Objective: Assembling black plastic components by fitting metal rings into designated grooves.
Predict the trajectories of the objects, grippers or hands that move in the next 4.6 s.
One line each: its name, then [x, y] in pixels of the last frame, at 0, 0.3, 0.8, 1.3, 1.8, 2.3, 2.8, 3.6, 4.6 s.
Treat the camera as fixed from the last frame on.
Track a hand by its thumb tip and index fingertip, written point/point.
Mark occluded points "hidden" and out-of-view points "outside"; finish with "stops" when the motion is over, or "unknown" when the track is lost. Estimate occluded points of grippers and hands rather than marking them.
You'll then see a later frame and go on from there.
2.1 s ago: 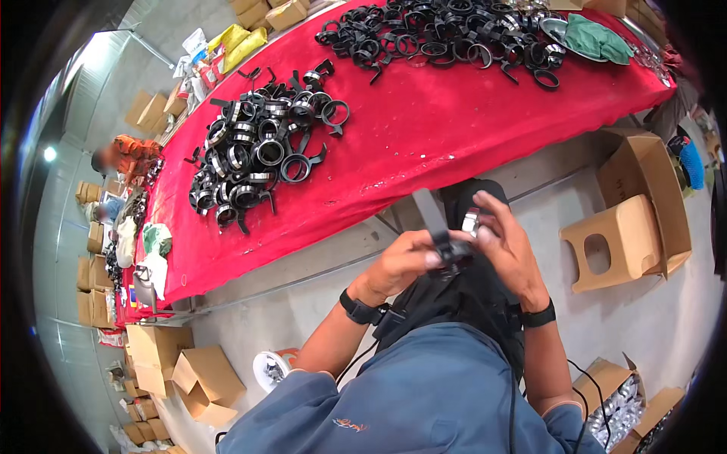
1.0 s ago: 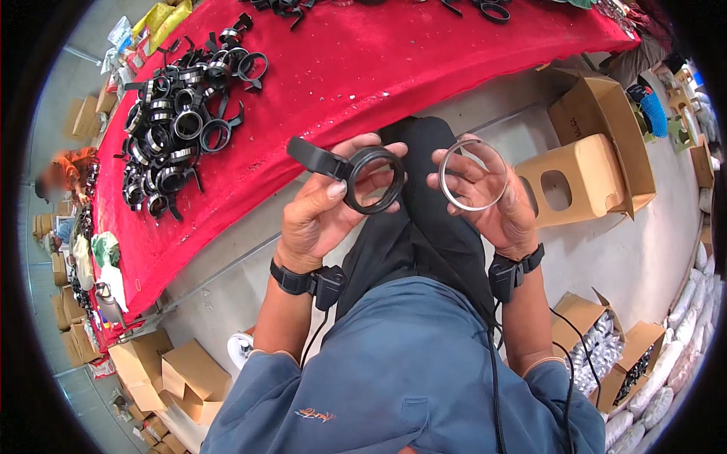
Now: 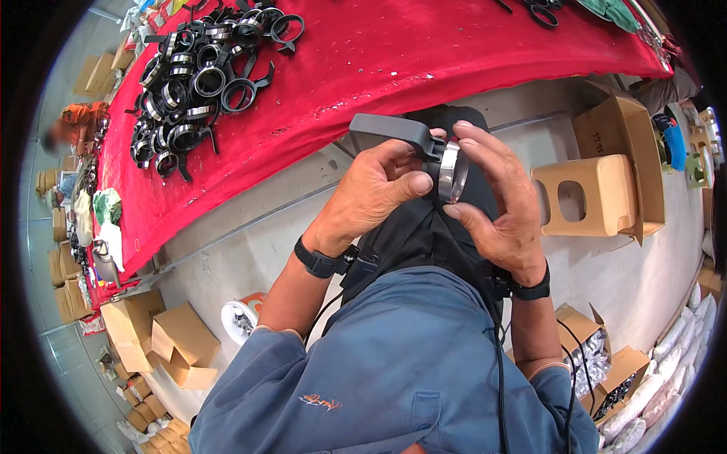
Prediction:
black plastic ring with handle: [437, 169] [433, 169] [437, 168] [457, 170] [466, 165] [477, 160] [194, 21] hidden hidden
silver metal ring: [452, 173] [445, 174] [443, 169] [459, 176] [466, 163] [477, 157] [196, 25] hidden hidden
left hand: [430, 180]/[434, 138] [427, 178]/[435, 133] [438, 185]/[443, 137] [459, 201]/[453, 155] [448, 124]/[438, 149] [461, 130]/[445, 149] [181, 15]/[180, 27] outside outside
right hand: [451, 210]/[463, 145] [448, 208]/[453, 150] [445, 202]/[449, 147] [500, 128]/[484, 146] [505, 118]/[497, 154] [522, 118]/[496, 152] [478, 61]/[452, 82] [441, 32]/[451, 51] [433, 32]/[439, 47]

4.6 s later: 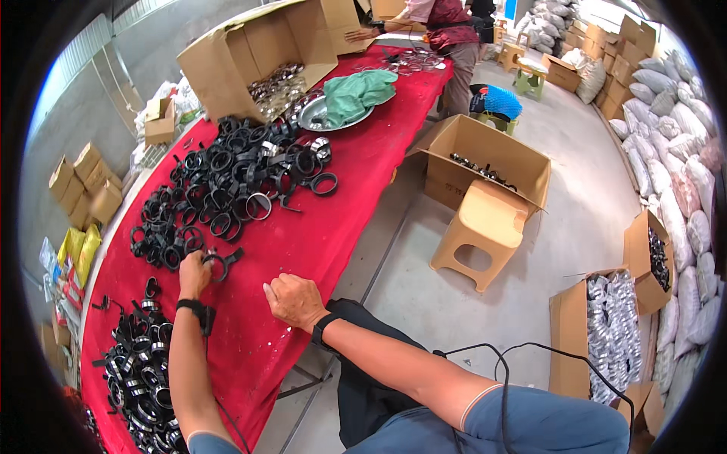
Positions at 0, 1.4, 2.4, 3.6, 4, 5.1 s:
black plastic ring with handle: [215, 267] [311, 389] [308, 385] [334, 391] [335, 373] [336, 378]
silver metal ring: hidden [358, 335] [366, 384] [374, 357] [355, 364] [345, 374]
left hand: [211, 261]/[205, 262] [289, 390]/[298, 362] [331, 391]/[276, 358] [317, 404]/[323, 366] [341, 389]/[324, 357] [351, 392]/[320, 356]
right hand: [266, 286]/[278, 292] [390, 312]/[336, 302] [387, 357]/[330, 369] [386, 326]/[348, 353] [367, 367]/[342, 337] [354, 394]/[333, 355]

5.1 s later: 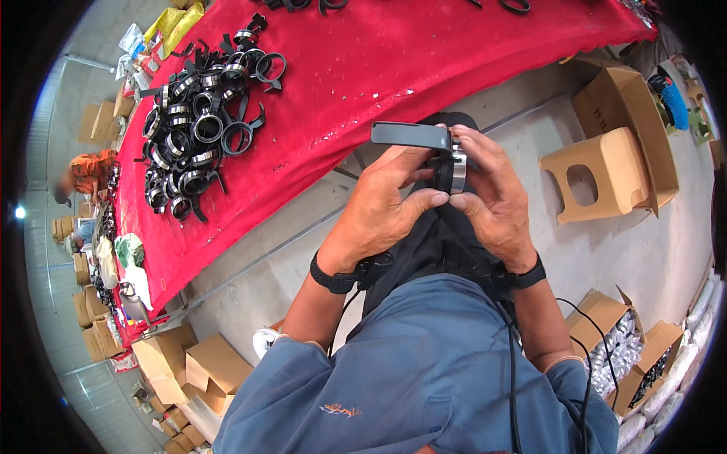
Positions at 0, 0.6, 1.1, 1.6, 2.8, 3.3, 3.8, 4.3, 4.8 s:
black plastic ring with handle: [444, 167] [457, 163] [452, 156] [466, 154] [159, 78] hidden hidden hidden hidden
silver metal ring: [458, 169] [460, 165] [453, 161] [467, 155] [161, 78] hidden hidden hidden hidden
silver metal ring: outside outside outside outside outside outside outside outside [443, 10]
left hand: [447, 195]/[440, 132] [425, 146]/[436, 158] [444, 137]/[430, 159] [461, 132]/[446, 152] [145, 82]/[151, 90] [215, 19]/[204, 13] outside outside [425, 10]/[418, 11]
right hand: [450, 199]/[462, 137] [501, 139]/[483, 147] [483, 126]/[473, 147] [502, 112]/[479, 144] [483, 92]/[462, 118] [449, 12]/[451, 32] [443, 18]/[449, 33] [450, 17]/[455, 31] [485, 2]/[460, 3]

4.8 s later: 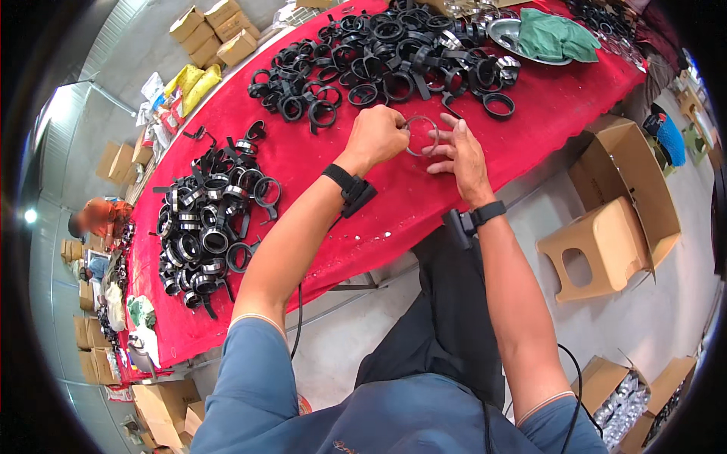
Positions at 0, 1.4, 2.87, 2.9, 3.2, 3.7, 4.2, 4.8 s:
black plastic ring with handle: hidden [324, 165] [394, 307] [395, 308] [399, 306] [389, 306] [404, 327] [412, 322]
silver metal ring: [420, 136] [438, 150] [506, 326] [505, 325] [504, 327] [502, 319] [481, 312] [475, 310]
left hand: [406, 129]/[401, 128] [319, 153]/[331, 144] [367, 322]/[388, 264] [370, 323]/[389, 264] [381, 335]/[391, 261] [364, 329]/[377, 258] [378, 354]/[406, 280] [404, 357]/[408, 275]
right hand: [463, 118]/[442, 115] [433, 148]/[437, 126] [535, 307]/[508, 252] [535, 306]/[509, 251] [531, 315]/[504, 255] [544, 322]/[504, 248] [536, 296]/[472, 272] [518, 302]/[481, 259]

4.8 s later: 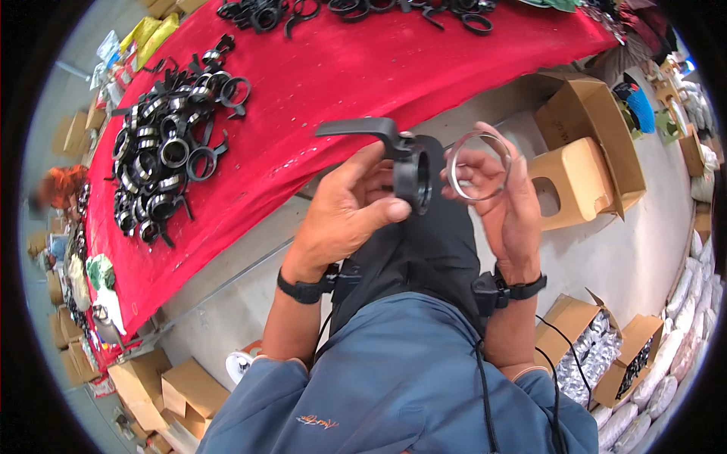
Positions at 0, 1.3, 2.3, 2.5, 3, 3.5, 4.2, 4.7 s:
black plastic ring with handle: [412, 178] [403, 180] [449, 195] [458, 198] [478, 190] [306, 113] hidden hidden
silver metal ring: [478, 166] [414, 182] [448, 195] [455, 199] [473, 195] [306, 117] hidden hidden
black plastic ring with handle: hidden hidden hidden hidden hidden hidden [270, 15] [299, 39]
left hand: [412, 210]/[400, 137] [408, 221]/[408, 148] [423, 153]/[418, 173] [436, 167]/[429, 184] [463, 169]/[445, 184] [292, 112]/[286, 104] [264, 10]/[258, 6] [303, 39]/[291, 36]
right hand: [524, 155]/[476, 123] [407, 210]/[429, 150] [492, 158]/[471, 183] [491, 154]/[470, 181] [519, 150]/[482, 168] [458, 119]/[416, 137] [399, 43]/[402, 61] [398, 46]/[403, 59]

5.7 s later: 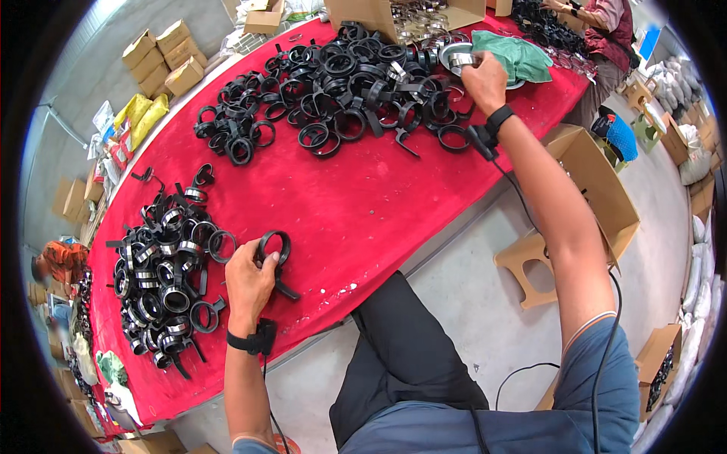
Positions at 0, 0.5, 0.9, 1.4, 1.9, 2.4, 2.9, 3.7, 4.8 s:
black plastic ring with handle: [273, 250] [268, 250] [262, 263] stops
silver metal ring: [462, 59] [334, 192] [312, 215] [266, 281] [239, 313] [279, 359] [314, 394] [348, 393] [385, 373]
silver metal ring: [465, 62] [338, 193] [321, 209] [295, 261] [335, 213] stops
left hand: [275, 257]/[266, 242] [265, 257]/[244, 245] [258, 268]/[233, 248] [303, 279]/[268, 238] [215, 297]/[246, 264] [246, 311]/[308, 319] [280, 330]/[343, 347] [354, 378]/[357, 363] [261, 242]/[246, 251]
right hand: [469, 63]/[474, 55] [345, 213]/[355, 192] [330, 226]/[328, 179] [302, 256]/[296, 234] [280, 309]/[265, 249] [307, 328]/[284, 301] [342, 402]/[309, 326] [390, 347]/[358, 317] [433, 331]/[392, 303]

